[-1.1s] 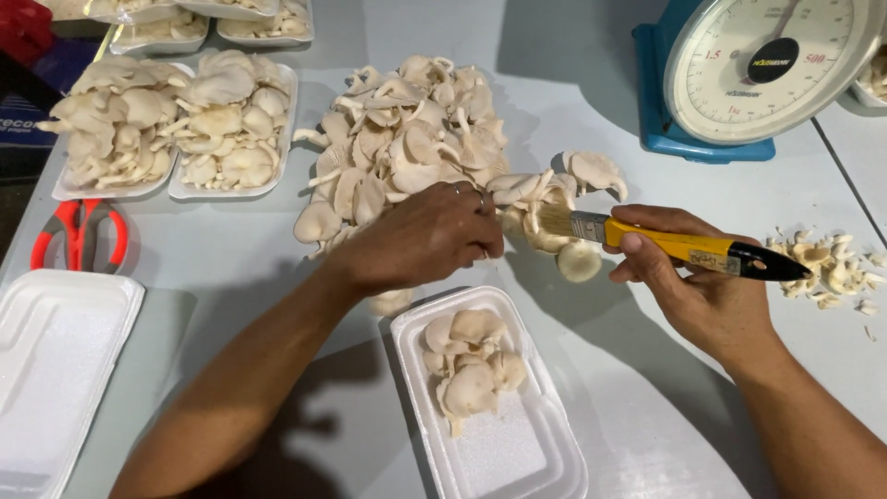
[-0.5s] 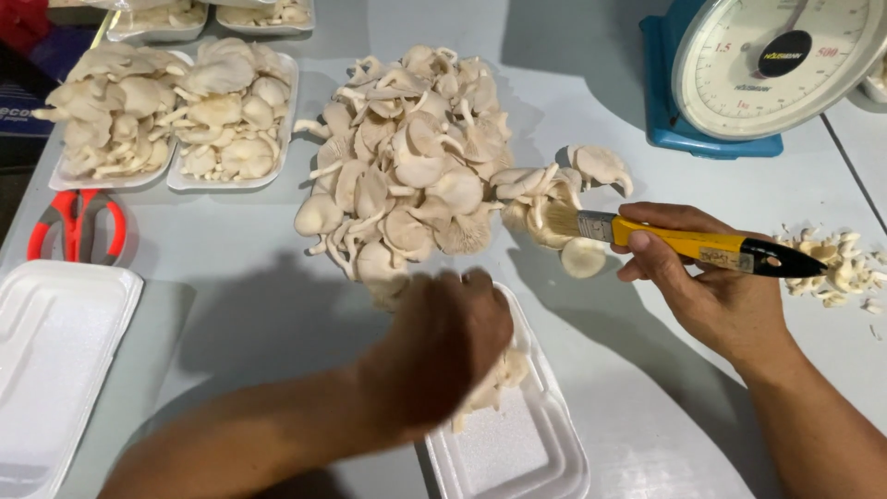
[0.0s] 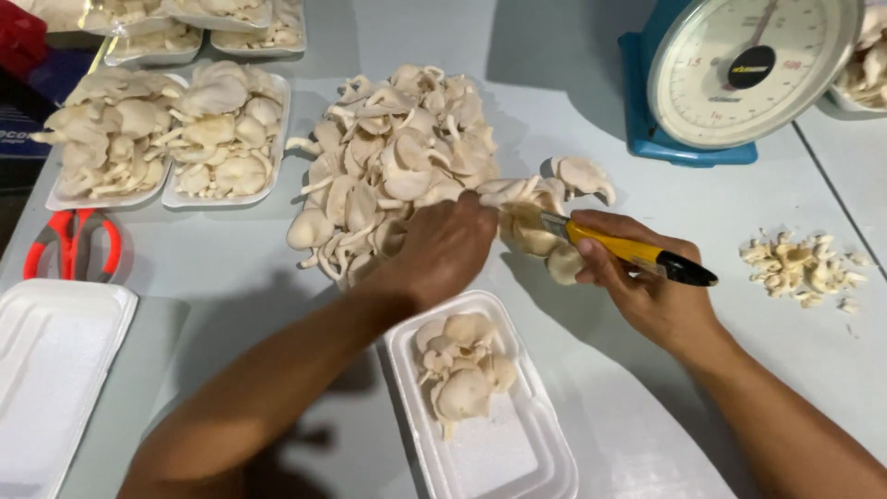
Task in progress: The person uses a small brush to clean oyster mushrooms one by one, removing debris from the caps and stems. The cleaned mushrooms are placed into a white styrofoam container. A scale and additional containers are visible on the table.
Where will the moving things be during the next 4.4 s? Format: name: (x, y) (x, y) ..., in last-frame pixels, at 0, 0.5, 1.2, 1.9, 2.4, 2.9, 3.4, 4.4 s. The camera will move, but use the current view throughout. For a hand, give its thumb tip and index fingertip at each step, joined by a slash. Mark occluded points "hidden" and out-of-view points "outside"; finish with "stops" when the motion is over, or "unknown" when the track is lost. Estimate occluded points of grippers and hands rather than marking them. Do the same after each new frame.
yellow-handled brush: (613, 244) (645, 233) (650, 259) (641, 237) (678, 223) (712, 206) (753, 180) (707, 189)
white styrofoam tray with mushrooms: (480, 402) (480, 402) (480, 402) (480, 402) (480, 402) (480, 402) (480, 402) (453, 412)
small round-capped oyster mushroom cluster: (549, 249) (549, 249) (522, 270) (480, 274) stops
left hand: (477, 232)/(475, 246) (491, 226)/(488, 224) (429, 359)/(441, 380) (419, 362)/(473, 361) (517, 242)/(527, 249) (451, 363)/(449, 364) (541, 207)/(554, 221) (479, 436)/(485, 414)
right hand: (584, 246)/(572, 215) (609, 231)/(601, 204) (608, 257)/(593, 240) (609, 238)/(603, 219) (649, 222)/(639, 213) (682, 195)/(656, 180) (731, 158)/(706, 152) (683, 168)/(670, 163)

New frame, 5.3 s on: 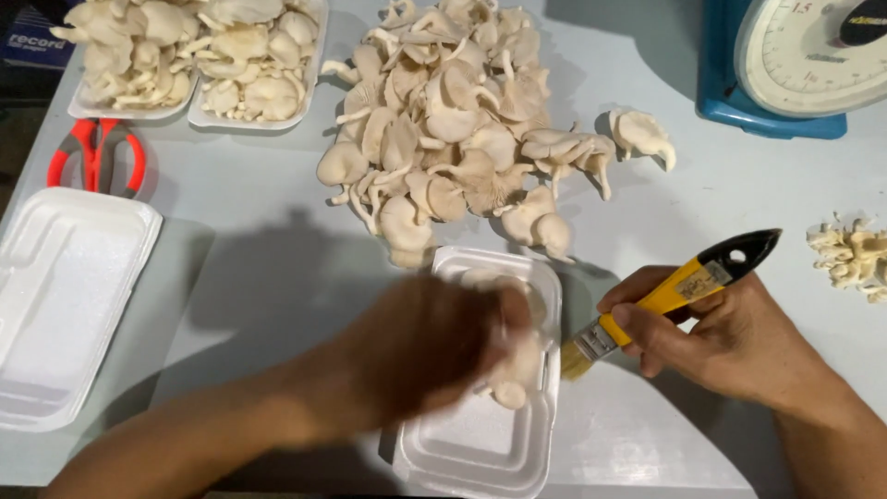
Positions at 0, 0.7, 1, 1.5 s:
yellow-handled brush: (671, 295) (718, 271) (750, 239) (690, 236)
left hand: (519, 328)/(515, 358) (473, 311)/(449, 311) (474, 254)/(461, 246) (481, 253)/(472, 259)
right hand: (621, 310)/(605, 318) (668, 276)/(668, 310) (696, 238)/(684, 231) (654, 239)/(633, 216)

